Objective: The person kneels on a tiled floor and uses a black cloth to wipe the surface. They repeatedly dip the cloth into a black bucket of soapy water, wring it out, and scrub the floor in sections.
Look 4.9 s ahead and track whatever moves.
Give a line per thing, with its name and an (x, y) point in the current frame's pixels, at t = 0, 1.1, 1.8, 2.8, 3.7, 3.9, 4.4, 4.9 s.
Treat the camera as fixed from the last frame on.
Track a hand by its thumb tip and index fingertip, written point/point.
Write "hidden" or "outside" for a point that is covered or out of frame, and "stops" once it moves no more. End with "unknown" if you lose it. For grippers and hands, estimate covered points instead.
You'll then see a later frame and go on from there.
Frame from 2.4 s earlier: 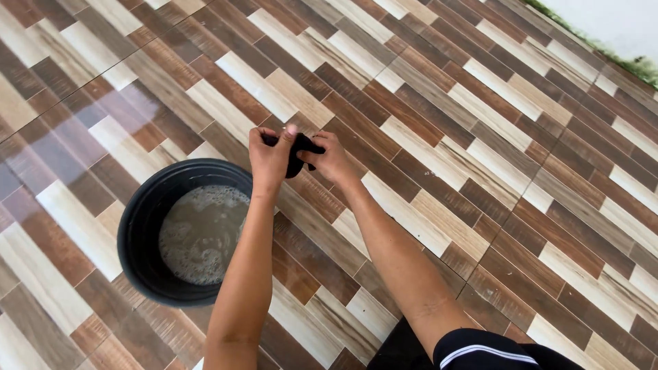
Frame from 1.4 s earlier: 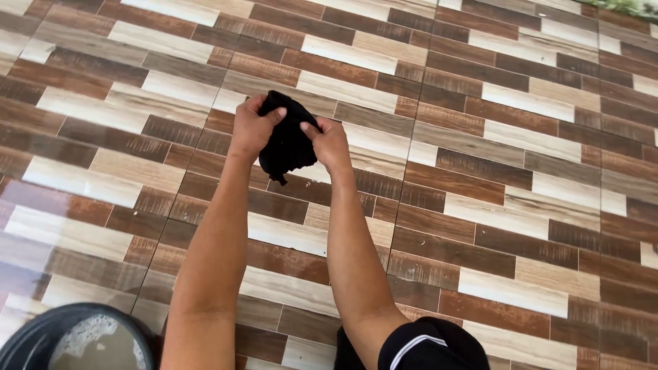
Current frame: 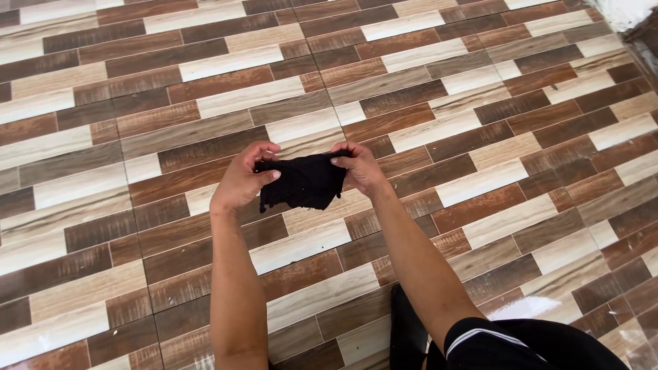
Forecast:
black cloth: (303, 180) (295, 189) (294, 200) (316, 36) (343, 90) (348, 112) (340, 123) (320, 99)
left hand: (281, 173)/(277, 146) (260, 194)/(258, 178) (295, 214)/(277, 194) (318, 40)/(305, 28) (345, 93)/(331, 85) (350, 115)/(335, 105) (346, 132)/(328, 114) (322, 99)/(305, 91)
right hand: (329, 163)/(331, 145) (323, 171)/(316, 157) (300, 207)/(294, 198) (319, 41)/(320, 28) (346, 98)/(344, 81) (350, 122)/(348, 104) (345, 134)/(342, 111) (326, 104)/(320, 82)

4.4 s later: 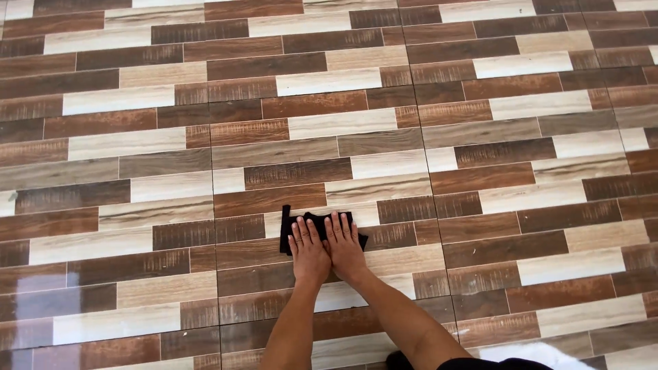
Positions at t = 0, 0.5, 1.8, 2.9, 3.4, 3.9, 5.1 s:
black cloth: (320, 232) (303, 203) (254, 177) (247, 214) (256, 134) (260, 130) (281, 280)
left hand: (323, 244)/(310, 221) (304, 204)/(291, 189) (255, 181)/(246, 163) (248, 216)/(237, 199) (257, 134)/(246, 120) (261, 133)/(250, 118) (282, 285)/(274, 266)
right hand: (324, 242)/(324, 219) (310, 208)/(305, 186) (261, 186)/(259, 164) (251, 221)/(251, 199) (259, 136)/(261, 117) (263, 135)/(266, 115) (285, 291)/(280, 268)

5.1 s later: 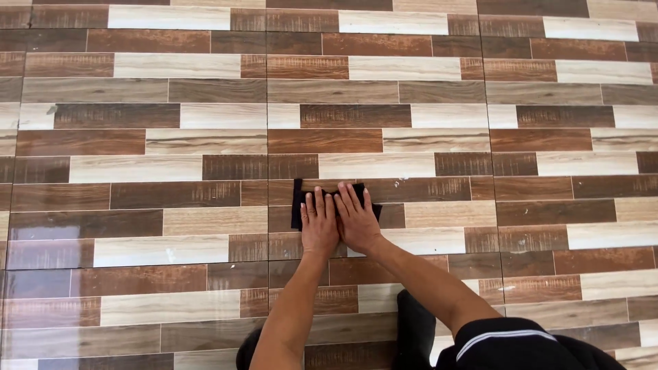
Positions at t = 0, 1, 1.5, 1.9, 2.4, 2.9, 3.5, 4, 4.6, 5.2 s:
black cloth: (333, 208) (279, 57) (275, 39) (276, 65) (289, 141) (305, 223) (363, 188) (412, 135) (387, 187) (298, 137)
left hand: (332, 213)/(326, 193) (281, 60)/(273, 42) (276, 40)/(268, 23) (278, 68)/(269, 50) (290, 145)/(282, 124) (305, 226)/(296, 205) (364, 192)/(359, 169) (415, 140)/(412, 118) (387, 193)/(385, 170) (299, 143)/(291, 120)
right hand: (337, 218)/(335, 193) (280, 59)/(278, 40) (277, 40)/(275, 22) (278, 68)/(277, 49) (292, 147)/(288, 123) (309, 229)/(305, 205) (365, 194)/(373, 172) (419, 139)/(429, 120) (389, 193)/(397, 170) (301, 143)/(303, 119)

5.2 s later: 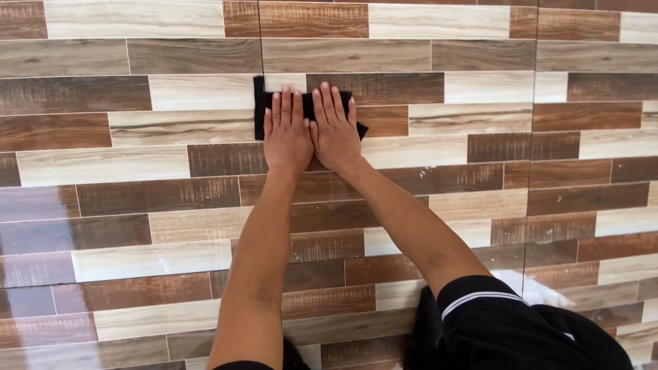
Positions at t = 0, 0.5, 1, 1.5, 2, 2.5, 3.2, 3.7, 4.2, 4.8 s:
black cloth: (307, 115) (278, 7) (280, 23) (281, 41) (293, 149) (301, 182) (265, 47) outside (250, 48) (268, 169)
left hand: (309, 122)/(298, 93) (276, 1)/outside unknown
right hand: (312, 123)/(314, 91) outside unknown

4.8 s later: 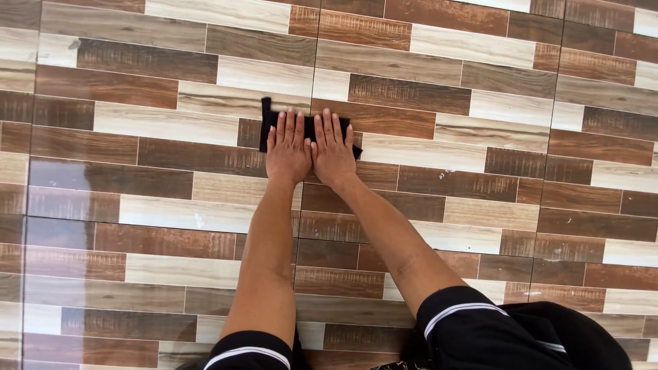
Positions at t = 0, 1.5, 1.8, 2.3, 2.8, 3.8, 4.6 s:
black cloth: (307, 135) (292, 118) (292, 111) (291, 104) (290, 107) (289, 108) (283, 107)
left hand: (309, 140)/(301, 114) (294, 122)/(287, 97) (296, 116)/(287, 92) (297, 112)/(288, 88) (296, 113)/(287, 90) stops
right hand: (312, 144)/(315, 116) (298, 123)/(295, 93) (299, 120)/(293, 89) (301, 115)/(293, 84) (300, 117)/(292, 86) stops

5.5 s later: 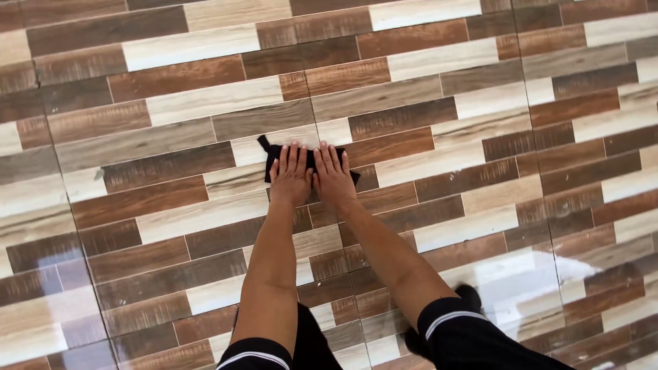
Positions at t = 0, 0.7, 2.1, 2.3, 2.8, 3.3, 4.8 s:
black cloth: (309, 164) (305, 179) (263, 151) (252, 112) (230, 56) (242, 96) (242, 173)
left hand: (310, 167)/(304, 146) (305, 183)/(298, 161) (265, 155)/(252, 136) (254, 117)/(241, 97) (229, 55)/(217, 35) (242, 99)/(228, 78) (242, 177)/(228, 158)
right hand: (314, 175)/(312, 149) (307, 201)/(306, 172) (268, 158)/(263, 133) (256, 120)/(252, 94) (232, 57)/(235, 34) (245, 99)/(247, 75) (247, 178)/(242, 153)

